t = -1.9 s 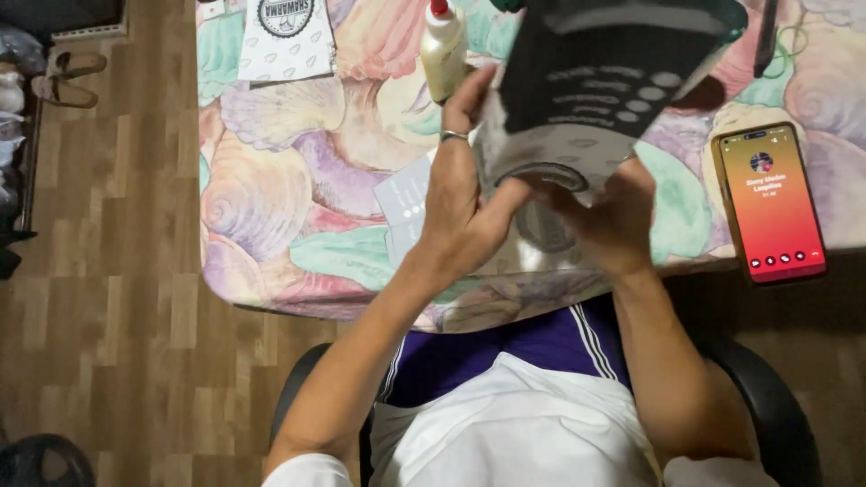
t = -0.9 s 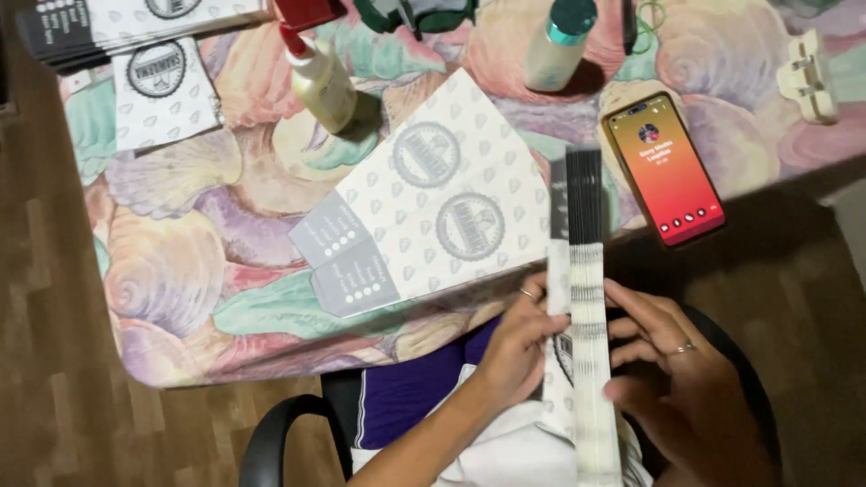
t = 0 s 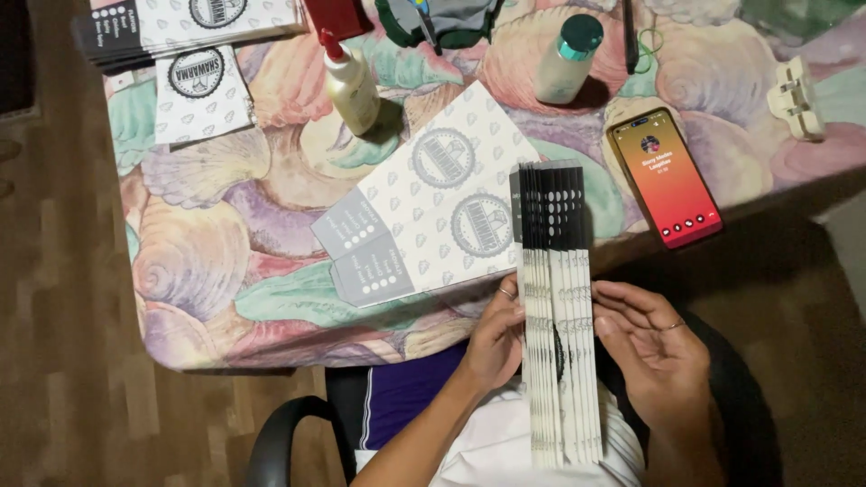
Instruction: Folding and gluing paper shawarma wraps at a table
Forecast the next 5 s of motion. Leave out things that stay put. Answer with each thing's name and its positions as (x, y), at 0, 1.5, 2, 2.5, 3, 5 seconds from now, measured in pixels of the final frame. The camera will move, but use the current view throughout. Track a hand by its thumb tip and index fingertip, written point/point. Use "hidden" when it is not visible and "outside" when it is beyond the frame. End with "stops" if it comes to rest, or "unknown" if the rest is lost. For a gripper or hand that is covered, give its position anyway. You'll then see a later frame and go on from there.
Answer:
stack of folded shawarma wraps: (558, 314) (556, 313) (556, 313) (556, 312) (558, 310) (281, 309)
left hand: (526, 306)/(535, 281) (527, 306)/(539, 277) (528, 307)/(538, 277) (529, 308)/(539, 279) (527, 308)/(539, 278) (281, 312)/(298, 313)
right hand: (599, 322)/(604, 288) (571, 334)/(584, 302) (592, 323)/(581, 306) (585, 325)/(581, 307) (574, 333)/(580, 307) unknown

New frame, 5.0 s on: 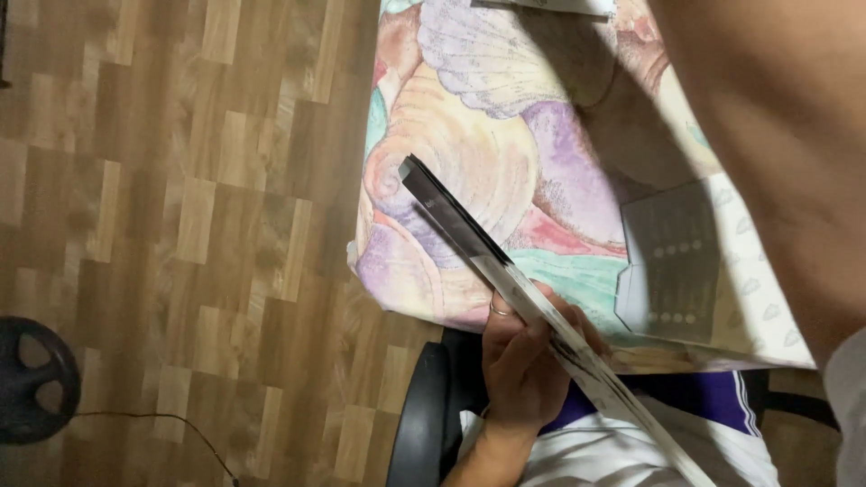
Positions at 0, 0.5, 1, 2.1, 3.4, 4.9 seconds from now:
stack of folded shawarma wraps: (539, 314) (537, 312) (578, 300) (713, 316) (479, 166) (470, 150)
left hand: (543, 321)/(560, 328) (547, 329)/(547, 299) (626, 348)/(607, 317) (758, 390)/(745, 411) (539, 286)/(473, 224) (531, 26)/outside

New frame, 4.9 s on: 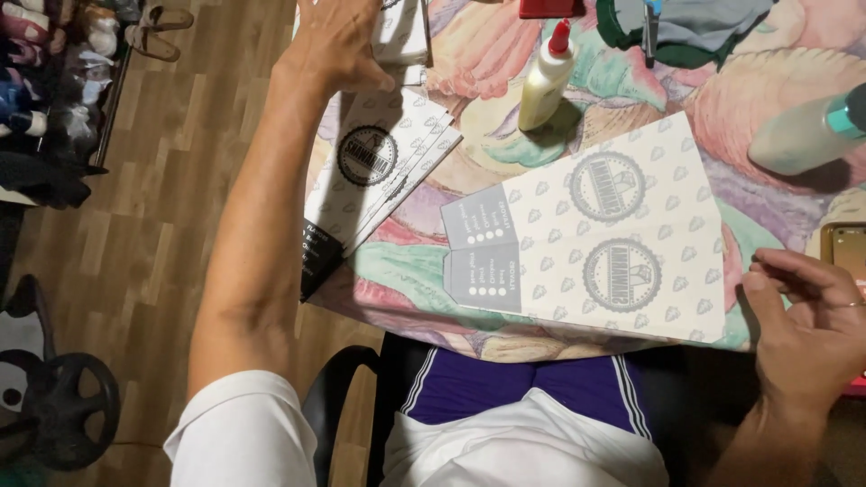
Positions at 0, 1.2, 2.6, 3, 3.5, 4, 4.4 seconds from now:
stack of folded shawarma wraps: (392, 27) (399, 20) (397, 10) (398, 10) stops
left hand: (386, 83)/outside (400, 87)/(431, 40) (423, 13)/outside (423, 22)/outside (435, 16)/outside (433, 12)/outside (424, 7)/outside

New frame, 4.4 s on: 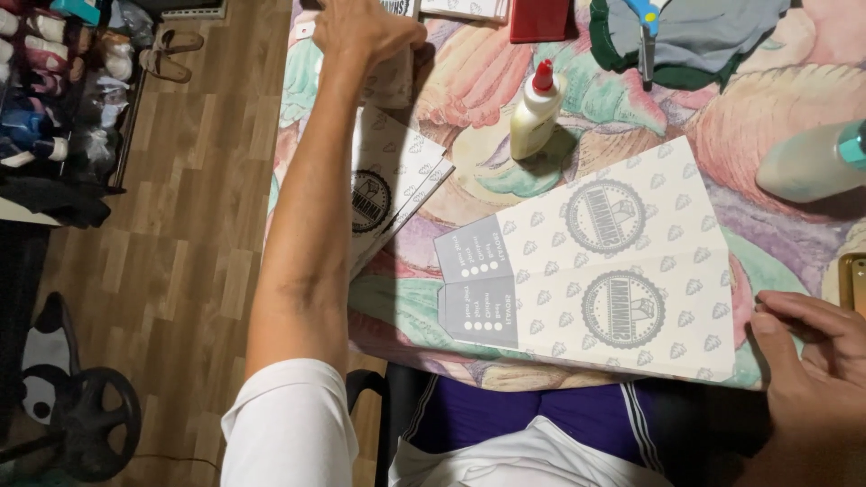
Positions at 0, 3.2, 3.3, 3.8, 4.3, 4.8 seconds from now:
stack of folded shawarma wraps: (388, 37) (338, 15) (338, 15) (338, 15) (368, 28) (352, 45)

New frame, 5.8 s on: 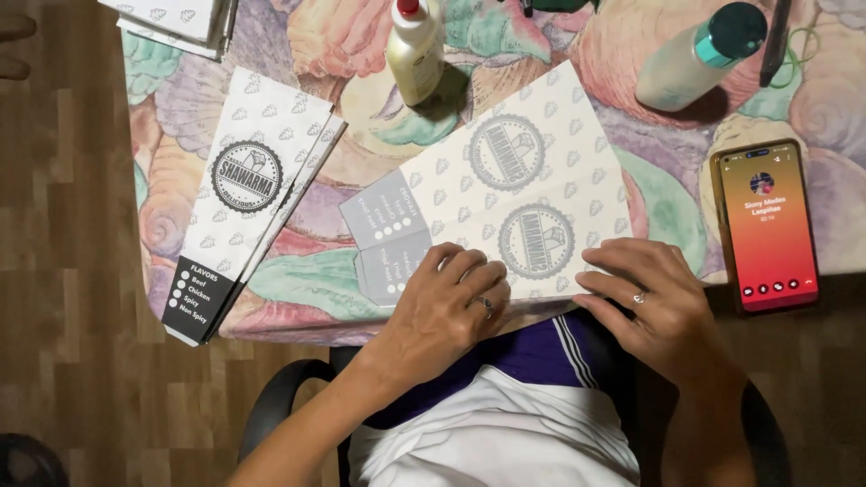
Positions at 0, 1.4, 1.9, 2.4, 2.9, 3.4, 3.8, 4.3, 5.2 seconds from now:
left hand: (517, 295)/(501, 293) (503, 283)/(500, 285) (500, 281)/(495, 291) (493, 285)/(492, 298) (480, 291)/(485, 297) (391, 301)/(391, 298) (385, 299)/(392, 295) (365, 304)/(371, 301) (382, 300)/(371, 298)
right hand: (575, 295)/(583, 281) (573, 277)/(577, 273) (573, 271)/(578, 276) (535, 281)/(533, 283) (517, 283)/(514, 284) (518, 281)/(514, 286) (453, 294)/(450, 294) stops

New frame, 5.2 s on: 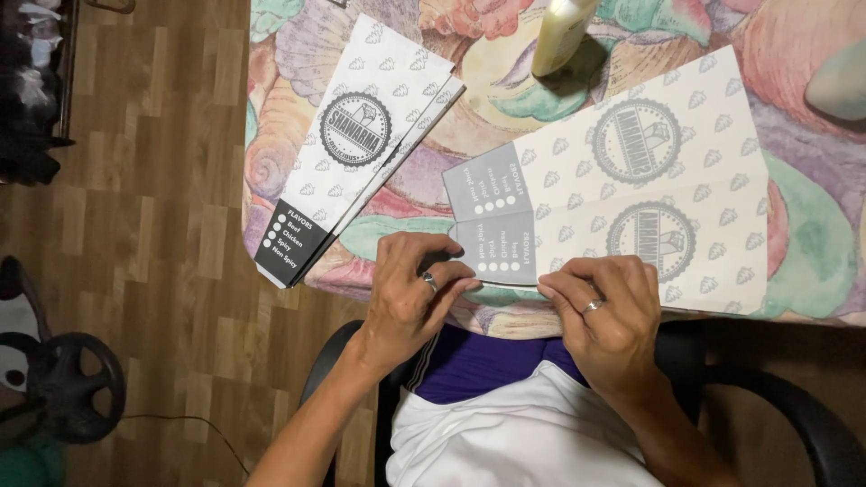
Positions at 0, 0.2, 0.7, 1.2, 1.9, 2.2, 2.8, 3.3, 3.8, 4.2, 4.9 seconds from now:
left hand: (475, 276)/(465, 271) (476, 272)/(466, 268) (478, 264)/(466, 266) (479, 261)/(464, 265) (475, 260)/(459, 254) (473, 269)/(503, 264) (541, 332)/(543, 277) (560, 350)/(555, 282) (575, 349)/(575, 278) (568, 356)/(610, 282) (525, 295)/(633, 282)
right hand: (544, 277)/(546, 279) (546, 278)/(547, 281) (547, 274)/(551, 270) (552, 270)/(552, 274) (554, 271)/(554, 274) (555, 271)/(553, 273) (610, 280)/(621, 282) (612, 279)/(616, 275) (613, 270)/(623, 280) (671, 284)/(677, 287) (667, 275)/(688, 287)

